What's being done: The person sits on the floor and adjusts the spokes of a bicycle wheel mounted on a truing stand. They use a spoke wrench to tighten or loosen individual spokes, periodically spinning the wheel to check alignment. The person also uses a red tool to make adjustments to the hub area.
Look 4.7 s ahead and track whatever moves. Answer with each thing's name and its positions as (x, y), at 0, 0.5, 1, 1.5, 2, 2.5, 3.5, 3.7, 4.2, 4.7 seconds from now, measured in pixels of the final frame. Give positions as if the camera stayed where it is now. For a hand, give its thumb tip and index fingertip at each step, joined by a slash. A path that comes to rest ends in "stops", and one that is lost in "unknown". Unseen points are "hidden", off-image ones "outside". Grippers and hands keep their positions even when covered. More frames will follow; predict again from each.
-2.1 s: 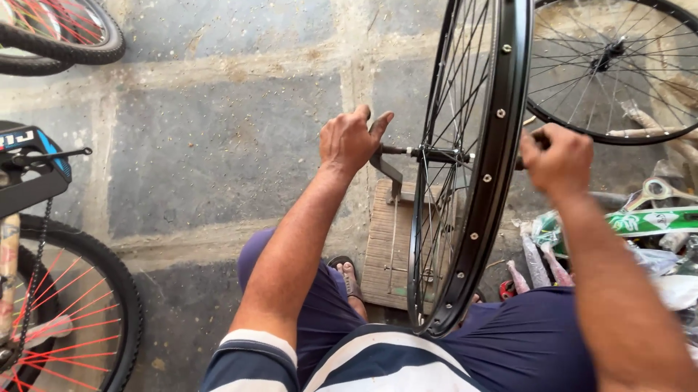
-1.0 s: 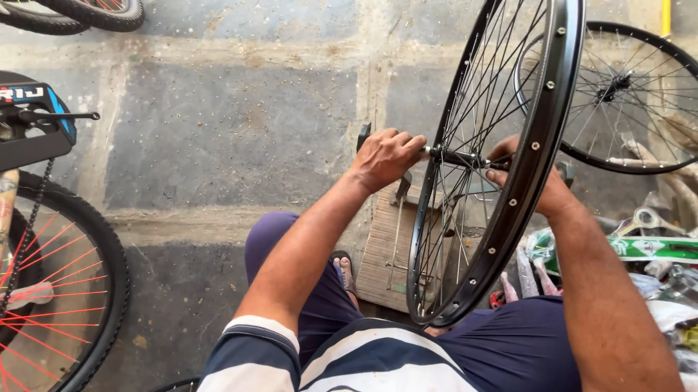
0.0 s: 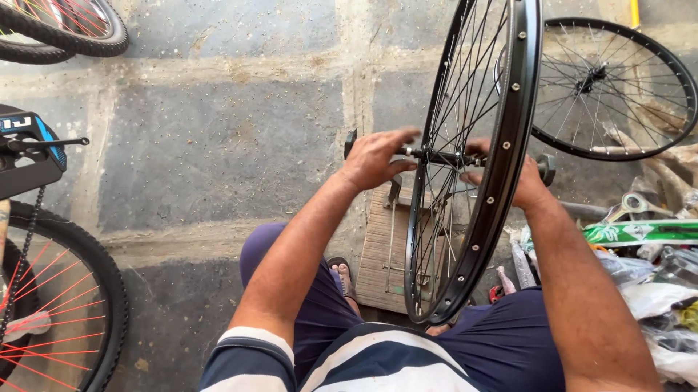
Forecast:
black spoked bicycle wheel: (458, 159) (450, 158) (455, 159) (458, 162) (457, 161) (465, 155) (440, 146) stops
left hand: (414, 156)/(414, 134) (413, 162)/(411, 147) (443, 180)/(455, 137) (397, 301)/(400, 286) (403, 309)/(405, 297) (389, 255)/(384, 252) (411, 237)/(404, 220) (420, 249)/(412, 220) (420, 253)/(408, 221) (405, 161)/(406, 140)
right hand: (463, 178)/(472, 150) (479, 158)/(482, 171) (472, 157)/(475, 163) (471, 162)/(470, 153) (475, 173)/(477, 161) (454, 265)/(459, 248) (462, 152)/(466, 160) (456, 149)/(459, 151) (456, 147)/(459, 140) (454, 151)/(460, 153)

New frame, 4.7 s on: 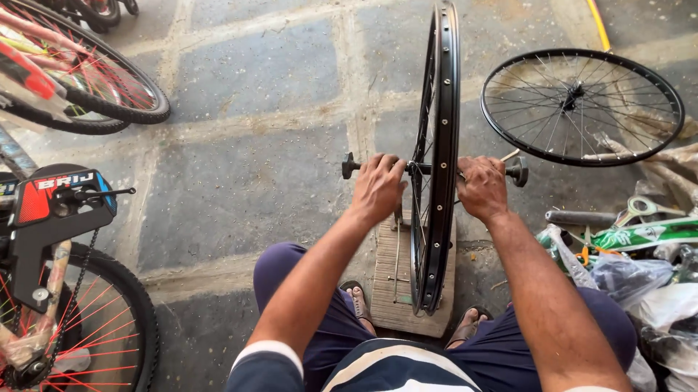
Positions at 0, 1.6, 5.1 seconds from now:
black spoked bicycle wheel: (434, 168) (394, 167) (431, 164)
red and black adjustable pliers: hidden (530, 355) (417, 200)
left hand: (402, 182)/(401, 164) (364, 171)/(366, 159) (414, 233)/(398, 206)
right hand: (447, 170)/(454, 173) (521, 376)/(538, 373) unknown

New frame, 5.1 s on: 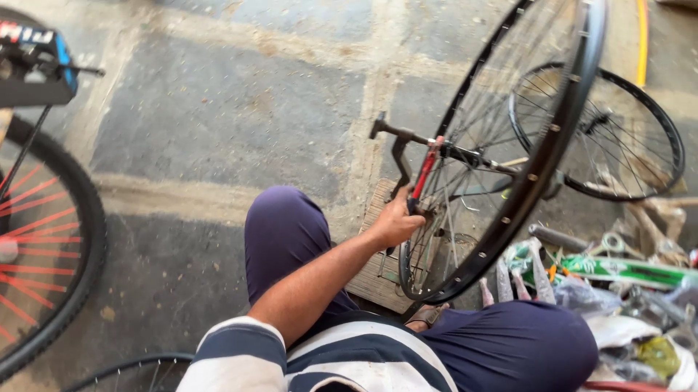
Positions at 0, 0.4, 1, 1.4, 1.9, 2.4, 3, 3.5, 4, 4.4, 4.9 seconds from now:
black spoked bicycle wheel: (480, 158) (480, 158) (480, 158) (480, 158) (480, 158) (480, 158) (480, 158) (480, 158) (457, 152) (445, 148) (486, 160)
red and black adjustable pliers: (421, 183) (405, 181) (398, 183) (398, 183) (398, 184) (397, 182) (390, 179) (514, 344) hidden hidden hidden
red-handled pliers: hidden (506, 260) (456, 217) (462, 220) (468, 223) (462, 216) (493, 258) (608, 324) hidden hidden hidden
left hand: (420, 218)/(410, 186) (412, 215)/(410, 193) (409, 217)/(410, 201) (410, 218)/(410, 201) (409, 218)/(408, 196) (411, 217)/(408, 198) (397, 211)/(402, 182) outside/(517, 337) (403, 306)/(413, 274) (396, 288)/(385, 279) (458, 246)/(461, 197)

